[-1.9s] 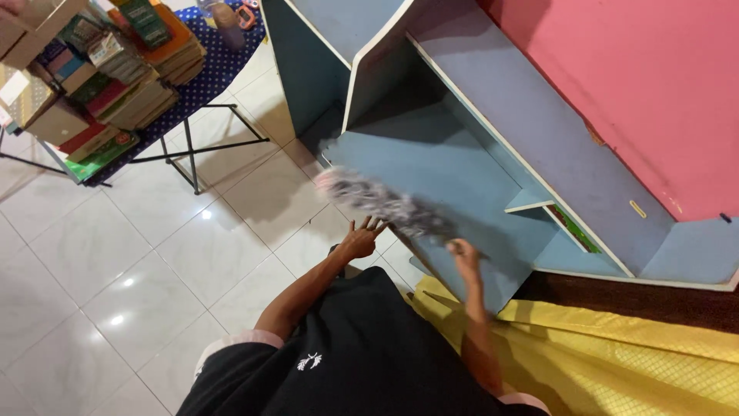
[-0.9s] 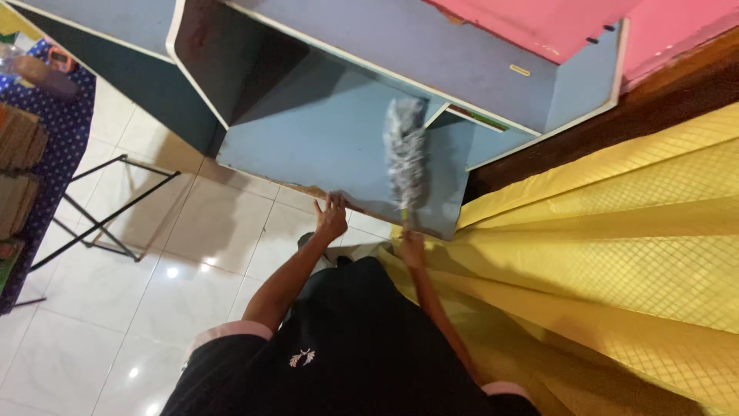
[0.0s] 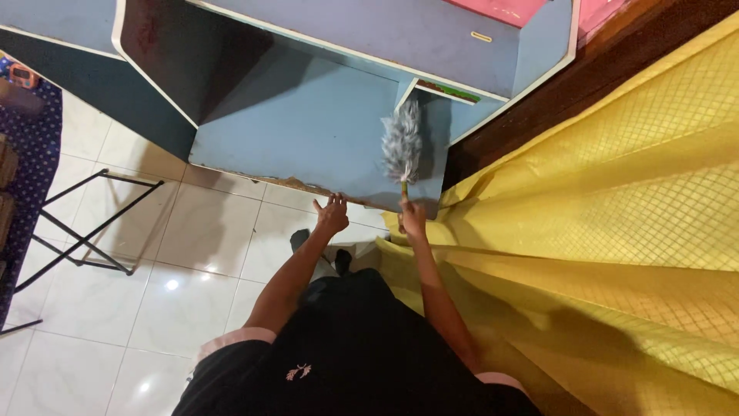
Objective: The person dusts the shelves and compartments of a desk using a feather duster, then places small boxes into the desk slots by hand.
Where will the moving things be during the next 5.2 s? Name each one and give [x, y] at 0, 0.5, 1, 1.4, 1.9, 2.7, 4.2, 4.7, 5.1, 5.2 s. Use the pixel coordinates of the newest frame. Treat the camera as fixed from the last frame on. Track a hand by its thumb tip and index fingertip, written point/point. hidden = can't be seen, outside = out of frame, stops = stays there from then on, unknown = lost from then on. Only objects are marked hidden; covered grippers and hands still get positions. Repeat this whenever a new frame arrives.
grey feather duster: [402, 147] [431, 162] [443, 172] [328, 204] [361, 184] [270, 217] [346, 99] [292, 147] [276, 186] [304, 186]
left hand: [343, 214]/[344, 194] [341, 216]/[346, 198] [342, 216]/[341, 213] [340, 228]/[342, 215] [323, 242]/[319, 250] [293, 294]/[290, 293] [338, 211]/[337, 204] stops
right hand: [404, 198]/[400, 202] [424, 227]/[421, 232] [441, 235]/[437, 243] [401, 237]/[403, 239] [362, 244]/[360, 253] [333, 258]/[337, 261] [367, 158]/[370, 165] [362, 160]/[368, 157] [355, 193]/[353, 190] [371, 166]/[374, 164]

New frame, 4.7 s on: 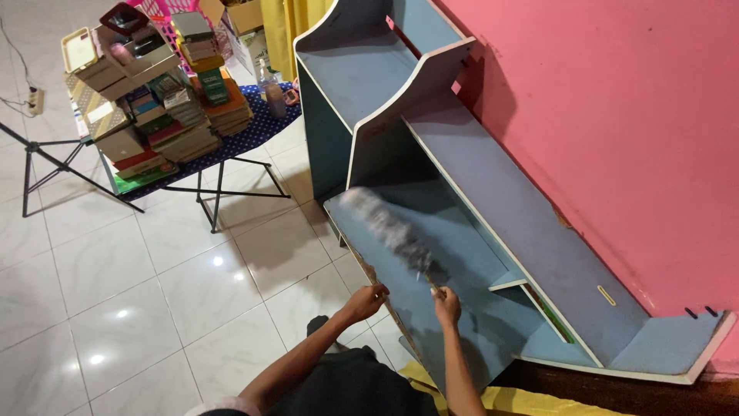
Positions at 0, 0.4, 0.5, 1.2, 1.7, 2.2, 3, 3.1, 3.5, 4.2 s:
grey feather duster: [393, 235] [360, 248] [376, 265] [403, 223] [365, 260] [336, 270] [417, 251] [475, 277] [375, 280] [465, 295]
right hand: [429, 283]/[435, 286] [404, 301]/[404, 298] [431, 293]/[435, 295] [440, 274]/[441, 282] [422, 291]/[423, 293] [400, 292]/[401, 291] [442, 318]/[443, 321] [439, 325]/[438, 333] [415, 332]/[417, 328] [420, 347]/[413, 360]

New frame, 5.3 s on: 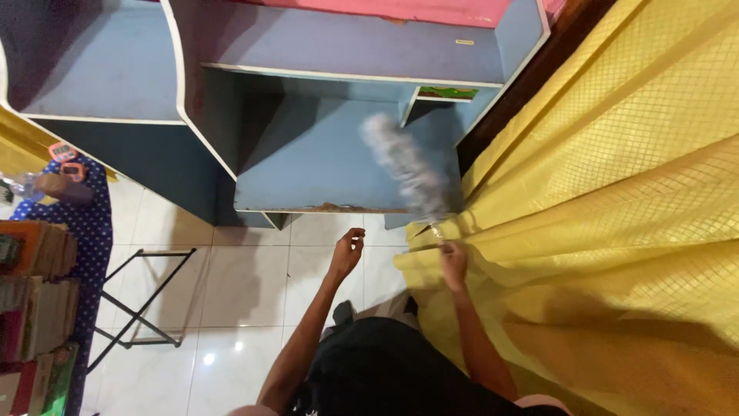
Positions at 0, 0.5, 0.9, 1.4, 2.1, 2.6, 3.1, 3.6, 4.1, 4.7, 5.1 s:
grey feather duster: [409, 173] [426, 139] [446, 162] [440, 180] [500, 90] [467, 88] [325, 101] [270, 134] [260, 113] [180, 76] [100, 82]
left hand: [361, 239]/[363, 231] [362, 242]/[364, 235] [362, 243]/[365, 236] [347, 252]/[350, 245] [308, 239]/[314, 234] [307, 240]/[313, 235] [301, 238]/[308, 231] [283, 253]/[288, 245] [278, 267]/[284, 259] [257, 271]/[262, 262] [222, 266]/[228, 257]
right hand: [437, 238]/[440, 240] [434, 177]/[429, 178] [448, 210]/[448, 218] [447, 249]/[444, 248] [487, 186]/[480, 185] [485, 181]/[481, 170] [410, 182]/[411, 164] [374, 181]/[371, 168] [347, 177]/[345, 171] [261, 162]/[248, 140] [236, 162]/[224, 147]

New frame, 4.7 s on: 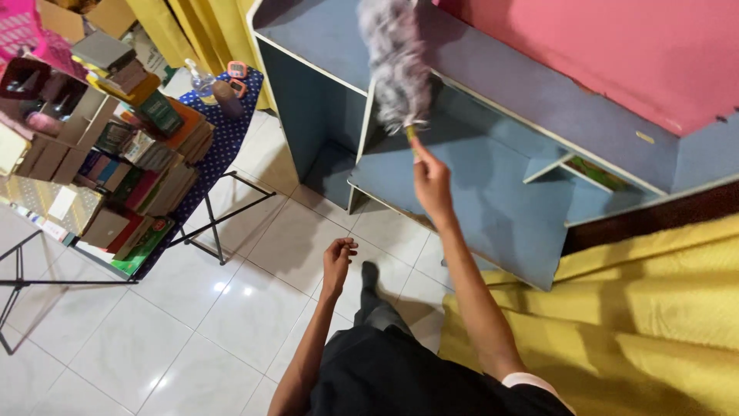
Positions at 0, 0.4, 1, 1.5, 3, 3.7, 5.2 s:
grey feather duster: [397, 67] [340, 48] [353, 6] [322, 21] [356, 48] [328, 152] [308, 123]
left hand: [346, 246]/[353, 242] [321, 228]/[327, 223] [321, 181]/[328, 177] [295, 152]/[301, 149] [268, 160]/[274, 160] [242, 53]/[230, 39] [271, 47]/[254, 6]
right hand: [416, 159]/[415, 137] [401, 150]/[394, 134] [385, 103]/[382, 91] [336, 99]/[337, 87] [373, 132]/[378, 130] [332, 196]/[331, 192] [302, 160]/[300, 162]

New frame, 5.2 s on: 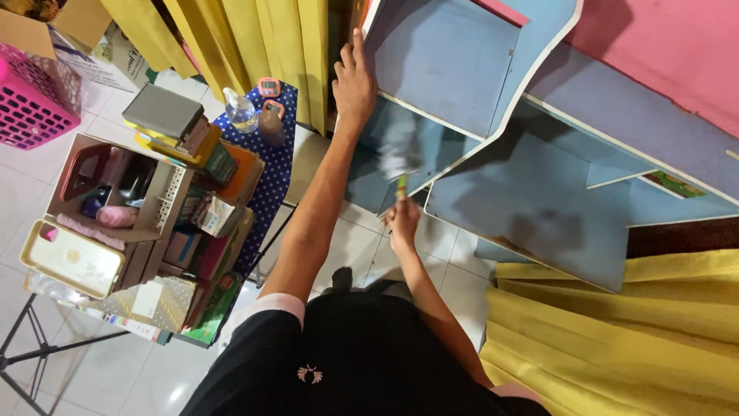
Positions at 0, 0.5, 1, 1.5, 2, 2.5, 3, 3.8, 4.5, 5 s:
grey feather duster: [400, 153] [420, 217] [541, 220] [602, 252] [592, 225] [605, 204] [603, 184] [501, 228] [501, 250] [540, 222]
left hand: [364, 75]/[352, 31] [345, 71]/[328, 40] [443, 230]/[442, 204] [469, 242]/[470, 229] [497, 235]/[497, 229] [484, 247]/[480, 246] [486, 301]/[499, 304] [494, 310]/[502, 301] [489, 294]/[504, 302] [484, 294]/[498, 306]
right hand: [400, 196]/[394, 196] [473, 286]/[470, 278] [505, 274]/[507, 273] [551, 285]/[552, 281] [544, 269]/[539, 269] [572, 251]/[574, 247] [581, 233]/[580, 235] [549, 267]/[547, 262] [570, 277]/[566, 271] [561, 276]/[560, 278]

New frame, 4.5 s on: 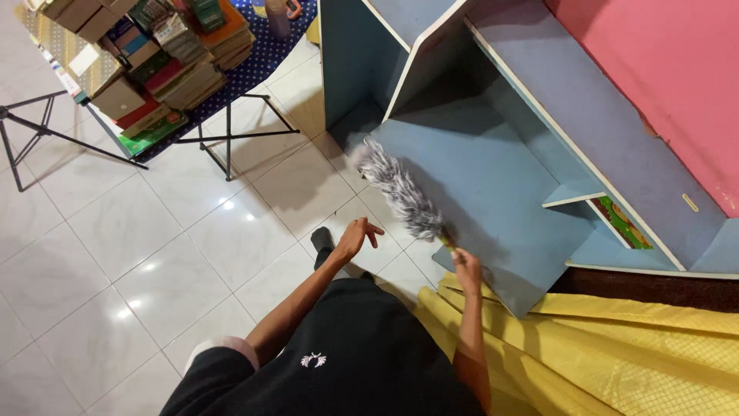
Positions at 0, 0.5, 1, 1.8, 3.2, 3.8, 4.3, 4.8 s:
grey feather duster: [403, 196] [451, 188] [505, 199] [432, 192] [376, 190] [442, 152] [528, 226] [398, 193]
left hand: [363, 214]/[380, 238] [363, 219]/[376, 245] [367, 203]/[383, 212] [375, 207]/[364, 217] [362, 206]/[354, 222] [357, 198]/[349, 217] [367, 210]/[356, 226] [368, 212]/[356, 229]
right hand: [451, 247]/[454, 246] [447, 247]/[447, 252] [473, 237]/[474, 242] [439, 257]/[437, 260] [421, 249]/[412, 256] [435, 200]/[430, 214] [494, 262]/[482, 267] [446, 246]/[441, 248]

